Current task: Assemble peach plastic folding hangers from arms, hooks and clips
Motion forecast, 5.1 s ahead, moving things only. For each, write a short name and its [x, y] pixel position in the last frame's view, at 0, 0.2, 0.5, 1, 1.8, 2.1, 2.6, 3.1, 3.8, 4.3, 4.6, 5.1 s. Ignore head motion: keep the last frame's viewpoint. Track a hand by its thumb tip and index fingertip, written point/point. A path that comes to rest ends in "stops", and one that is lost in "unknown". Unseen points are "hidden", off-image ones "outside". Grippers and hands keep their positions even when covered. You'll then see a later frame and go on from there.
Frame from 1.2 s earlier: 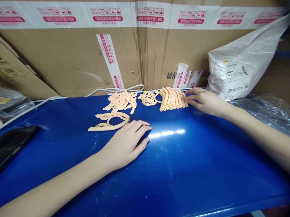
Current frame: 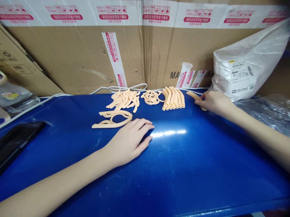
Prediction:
peach plastic hanger arm: [196, 98] [199, 90] [172, 122] [166, 146] [166, 152] [166, 152] [166, 152] [169, 152] stops
peach plastic hanger arm: [197, 96] [200, 88] [172, 118] [166, 140] [165, 147] stops
peach plastic hanger hook: hidden hidden hidden hidden hidden hidden hidden hidden hidden hidden [151, 99] [145, 127]
left hand: [152, 137]/[155, 129] [150, 136]/[154, 129] [144, 124]/[150, 120] [154, 148]/[151, 145] [154, 156]/[150, 150] [155, 156]/[150, 151] [155, 158]/[152, 151] [140, 127]/[153, 123] [146, 128]/[150, 121] [146, 129]/[150, 121] [145, 126]/[149, 115] [154, 134]/[151, 114]
right hand: [194, 101]/[202, 105] [199, 94]/[204, 97] [182, 128]/[174, 120] [174, 147]/[168, 142] [173, 153]/[172, 151] [174, 154]/[172, 151] [172, 155]/[168, 149] [169, 134]/[168, 129] [157, 101]/[158, 101] [156, 100]/[156, 100] [155, 100]/[156, 101] [157, 131]/[161, 133]

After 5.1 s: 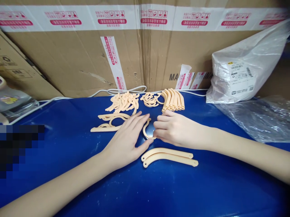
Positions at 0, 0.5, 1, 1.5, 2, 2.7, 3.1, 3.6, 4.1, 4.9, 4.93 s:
peach plastic hanger clip: hidden hidden hidden hidden hidden [128, 90] [167, 122] [170, 135] [173, 128] stops
left hand: [153, 139]/[151, 117] [153, 141]/[149, 120] [153, 142]/[149, 119] [135, 107]/[131, 105] [142, 110]/[129, 114] [132, 103]/[125, 109] [162, 132]/[150, 138] [164, 140]/[149, 148] [148, 110]/[136, 117] [141, 105]/[132, 107] [141, 104]/[132, 106]
right hand: [156, 136]/[161, 137] [156, 138]/[157, 139] [166, 135]/[165, 133] [181, 133]/[175, 131] [181, 132]/[174, 130] [179, 132]/[173, 130] [181, 124]/[176, 110] [178, 128]/[176, 121] [183, 123]/[187, 124] stops

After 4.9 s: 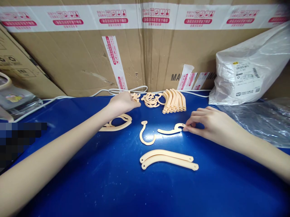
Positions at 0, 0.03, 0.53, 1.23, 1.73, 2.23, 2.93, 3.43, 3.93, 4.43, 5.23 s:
peach plastic hanger clip: hidden hidden [131, 96] [133, 87] [140, 120] [150, 129] [159, 144] [158, 144] [168, 134] [170, 132] [169, 129]
left hand: [140, 105]/[131, 107] [141, 105]/[132, 107] [135, 94]/[132, 96] [125, 99]/[123, 94] [125, 126]/[120, 134] [127, 134]/[132, 135] [132, 143]/[142, 142] [132, 139]/[141, 137] [145, 151]/[148, 141] [142, 150]/[146, 142] [139, 146]/[144, 140]
right hand: [184, 128]/[188, 128] [184, 128]/[188, 128] [184, 127]/[188, 128] [184, 127]/[188, 128] [183, 127]/[187, 128] [179, 127]/[177, 125] [176, 144]/[175, 143] [173, 153]/[172, 147] [182, 134]/[187, 134] [184, 130]/[188, 129] [179, 130]/[173, 126]

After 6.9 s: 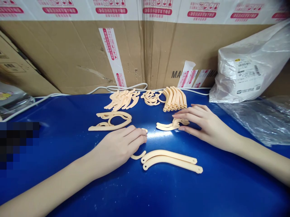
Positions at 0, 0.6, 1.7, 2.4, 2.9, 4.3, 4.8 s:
peach plastic hanger arm: [171, 160] [171, 160] [171, 160] [171, 160] [187, 175] [138, 157] [149, 163]
peach plastic hanger hook: [135, 147] [137, 141] [148, 133] [177, 110] [186, 115] [187, 124] [191, 124]
left hand: [140, 141]/[145, 141] [137, 156]/[138, 154] [140, 128]/[130, 137] [156, 173]/[150, 169] [156, 165]/[153, 167] [159, 170]/[145, 166] [163, 170]/[151, 171]
right hand: [181, 127]/[173, 120] [185, 133]/[176, 131] [182, 153]/[172, 147] [183, 126]/[175, 124] [183, 137]/[174, 132] [181, 147]/[176, 144] [184, 147]/[178, 142]

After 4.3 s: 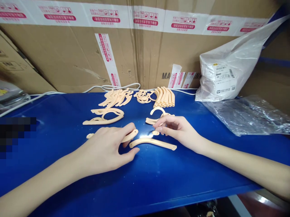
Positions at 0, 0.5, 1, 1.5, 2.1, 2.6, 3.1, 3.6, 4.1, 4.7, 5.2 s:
peach plastic hanger arm: [123, 139] [132, 144] [133, 124] [137, 127] [142, 130] [143, 131] [141, 131] [139, 128] [138, 128] stops
peach plastic hanger hook: [163, 112] [165, 111] [165, 109] [166, 110] [164, 107] [162, 109] [163, 110] [167, 108] [168, 109] [168, 108] [164, 108]
left hand: [139, 148]/[127, 144] [142, 147]/[133, 149] [148, 128]/[144, 127] [143, 129]/[139, 131] [145, 133]/[149, 127] [146, 133]/[150, 129] [144, 133]/[151, 127] [143, 131]/[150, 125] [144, 131]/[149, 125] [144, 130]/[148, 124] [144, 129]/[146, 124]
right hand: [157, 129]/[155, 128] [158, 128]/[156, 126] [159, 122]/[155, 117] [161, 118]/[159, 113] [162, 118]/[159, 116] [160, 121]/[157, 121] [160, 122]/[157, 124] [161, 120]/[159, 123] [160, 121]/[158, 123] [160, 119]/[158, 122] [159, 119]/[157, 118]

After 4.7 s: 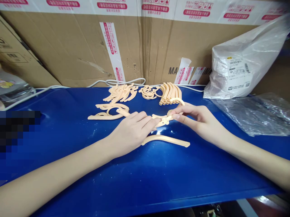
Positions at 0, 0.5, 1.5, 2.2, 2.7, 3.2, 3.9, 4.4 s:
peach plastic hanger hook: [181, 104] [176, 104] [173, 107] [176, 106] stops

